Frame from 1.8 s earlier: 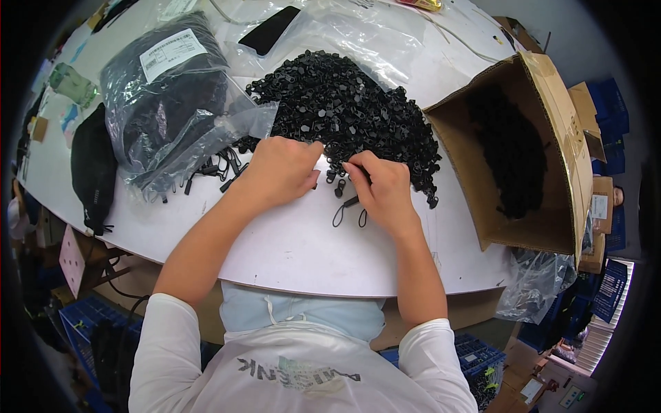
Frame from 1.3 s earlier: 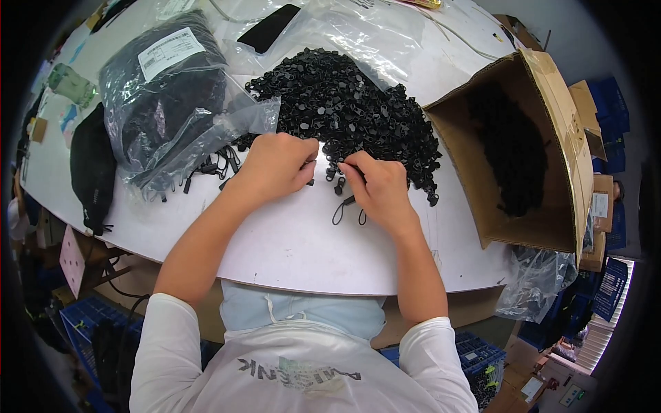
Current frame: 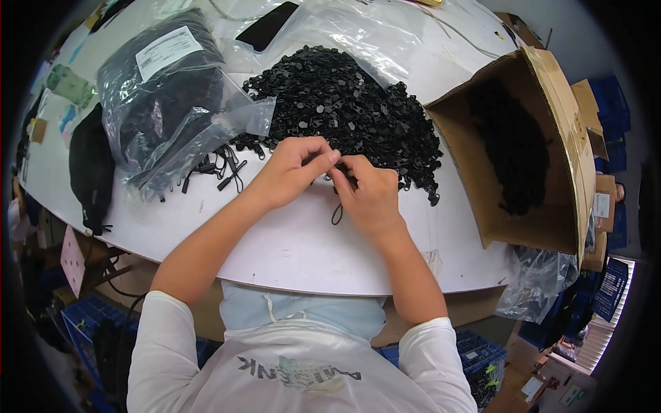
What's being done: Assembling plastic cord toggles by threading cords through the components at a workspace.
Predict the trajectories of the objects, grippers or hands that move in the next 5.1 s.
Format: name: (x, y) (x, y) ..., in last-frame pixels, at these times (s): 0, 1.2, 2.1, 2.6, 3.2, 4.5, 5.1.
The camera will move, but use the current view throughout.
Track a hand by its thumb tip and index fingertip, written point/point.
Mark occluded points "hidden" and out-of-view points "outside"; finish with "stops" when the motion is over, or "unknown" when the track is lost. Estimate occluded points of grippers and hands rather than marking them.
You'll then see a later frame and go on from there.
left hand: (332, 156)/(328, 164) (322, 160)/(335, 150) (339, 176)/(341, 171) (336, 161)/(334, 158) (328, 163)/(317, 166) (321, 142)/(327, 131) (327, 177)/(319, 168)
right hand: (333, 169)/(341, 162) (336, 168)/(341, 169) (333, 181)/(345, 179) (339, 176)/(351, 188) (329, 179)/(336, 180) (331, 168)/(337, 187) (370, 148)/(377, 159)

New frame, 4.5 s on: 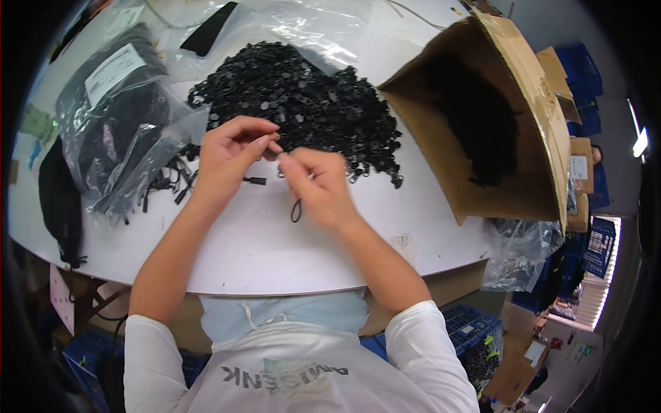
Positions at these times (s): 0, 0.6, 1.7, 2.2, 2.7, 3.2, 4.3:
black cord loop with pull tab: (255, 181) hidden (261, 181) (282, 174) (291, 172) (288, 171) (292, 167)
left hand: (268, 140)/(273, 128) (282, 175)/(272, 167) (268, 161)/(264, 160) (279, 167)/(271, 168) (283, 164)/(274, 182) (282, 156)/(289, 151) (277, 164)/(284, 153)
right hand: (281, 165)/(291, 184) (319, 139)/(328, 150) (289, 168)/(289, 163) (285, 179)/(290, 178) (284, 173)/(291, 167) (283, 181)/(290, 178) (294, 175)/(300, 172)

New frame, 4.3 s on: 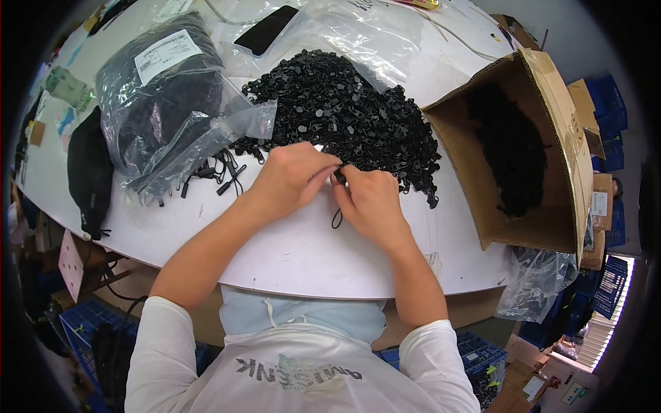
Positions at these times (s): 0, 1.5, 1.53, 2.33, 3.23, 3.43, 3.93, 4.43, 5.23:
black cord loop with pull tab: (338, 218) (338, 218) (338, 218) (338, 218) (378, 186) hidden hidden hidden hidden
black cord loop with pull tab: (362, 214) (362, 214) (362, 214) (362, 214) (400, 163) (397, 150) hidden hidden hidden
black cord loop with pull tab: hidden hidden hidden hidden hidden hidden hidden (330, 179) (338, 193)
left hand: (325, 170)/(333, 160) (339, 165)/(328, 171) (342, 170)/(328, 175) (333, 192)/(342, 180) (330, 174)/(328, 168) (326, 169)/(327, 162) (321, 175)/(327, 169) (321, 180)/(328, 174) (328, 187)/(332, 181)
right hand: (338, 183)/(345, 180) (348, 191)/(363, 197) (345, 191)/(363, 198) (450, 200)/(468, 177) (397, 155)/(391, 161) (390, 150)/(376, 149) (349, 184)/(354, 169) (350, 178)/(353, 174) (338, 193)/(340, 190)

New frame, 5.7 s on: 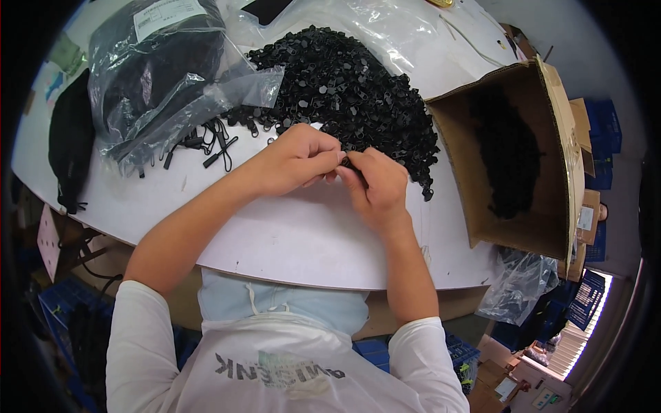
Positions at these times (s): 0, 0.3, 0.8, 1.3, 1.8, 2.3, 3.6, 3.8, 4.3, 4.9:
black cord loop with pull tab: (350, 167) (346, 174) (353, 171) (342, 169) (355, 181) (337, 183) hidden hidden hidden hidden
black cord loop with pull tab: hidden hidden hidden hidden hidden hidden (306, 167) (305, 163) (332, 169) (343, 170)
left hand: (341, 158)/(326, 173) (338, 141)/(335, 145) (329, 152)/(342, 141) (328, 166)/(336, 156) (350, 183)/(351, 174) (330, 158)/(331, 151) (293, 168)/(291, 155) (291, 165)/(295, 155) (330, 173)/(337, 163) (333, 163)/(331, 150)
right hand: (337, 167)/(346, 160) (333, 171)/(346, 169) (339, 166)/(346, 163) (336, 174)/(343, 169) (332, 179)/(348, 179) (328, 181)/(340, 185) (490, 152)/(472, 141) (371, 149)/(371, 136) (338, 170)/(341, 181) (338, 172)/(336, 159)

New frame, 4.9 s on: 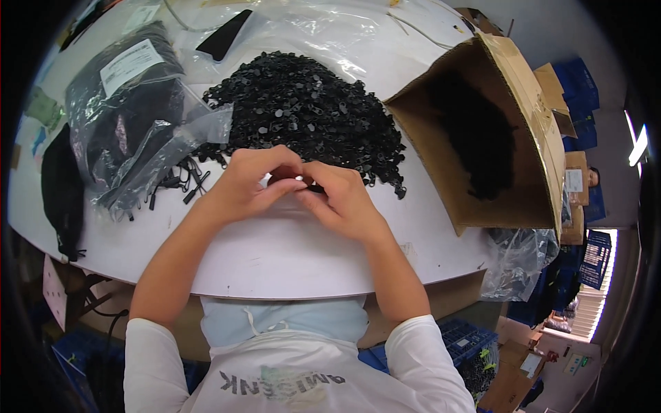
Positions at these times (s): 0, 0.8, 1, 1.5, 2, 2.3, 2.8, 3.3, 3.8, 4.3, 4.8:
black cord loop with pull tab: (308, 186) (281, 158) (274, 151) (257, 134) (278, 162) (285, 171) (288, 178) (300, 209) (307, 188) (304, 187) (290, 176)
left hand: (297, 181)/(292, 169) (278, 166)/(271, 154) (280, 165)/(276, 153) (260, 123)/(255, 119) (283, 169)/(285, 155) (284, 175)/(282, 169) (283, 176)/(284, 173) (291, 206)/(297, 203) (290, 168)/(281, 188) (294, 164)/(304, 163) (279, 173)/(290, 163)
right hand: (305, 189)/(301, 177) (312, 168)/(314, 166) (309, 169)/(312, 167) (310, 168)/(313, 168) (318, 160)/(320, 159) (313, 169)/(316, 168) (307, 176)/(303, 169) (304, 217)/(304, 216) (297, 190)/(305, 186) (290, 190)/(304, 190) (291, 184)/(299, 180)

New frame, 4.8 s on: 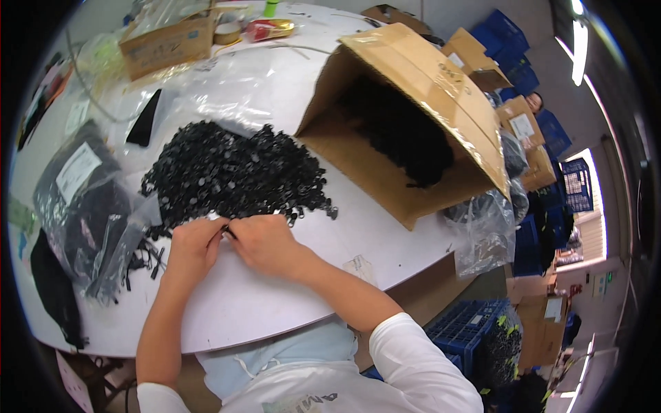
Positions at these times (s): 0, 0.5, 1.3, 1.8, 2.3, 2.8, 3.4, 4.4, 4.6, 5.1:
black cord loop with pull tab: (228, 231) (228, 229) (240, 234) (237, 235) (233, 229) (232, 232) (370, 146) hidden hidden hidden
left hand: (219, 231)/(224, 220) (218, 230)/(222, 221) (227, 227)/(224, 221) (226, 224)/(221, 220) (227, 226)/(221, 223) (212, 220)/(199, 230) (198, 245)/(185, 236) (206, 239)/(204, 232) (209, 244)/(208, 237) (212, 248)/(212, 243)
right hand: (232, 238)/(237, 232) (233, 237)/(241, 233) (239, 238)/(249, 236) (235, 241)/(245, 240) (237, 236)/(242, 234) (236, 241)/(239, 233) (374, 157)/(367, 152) (233, 230)/(231, 223) (233, 234)/(231, 219) (240, 242)/(230, 235)

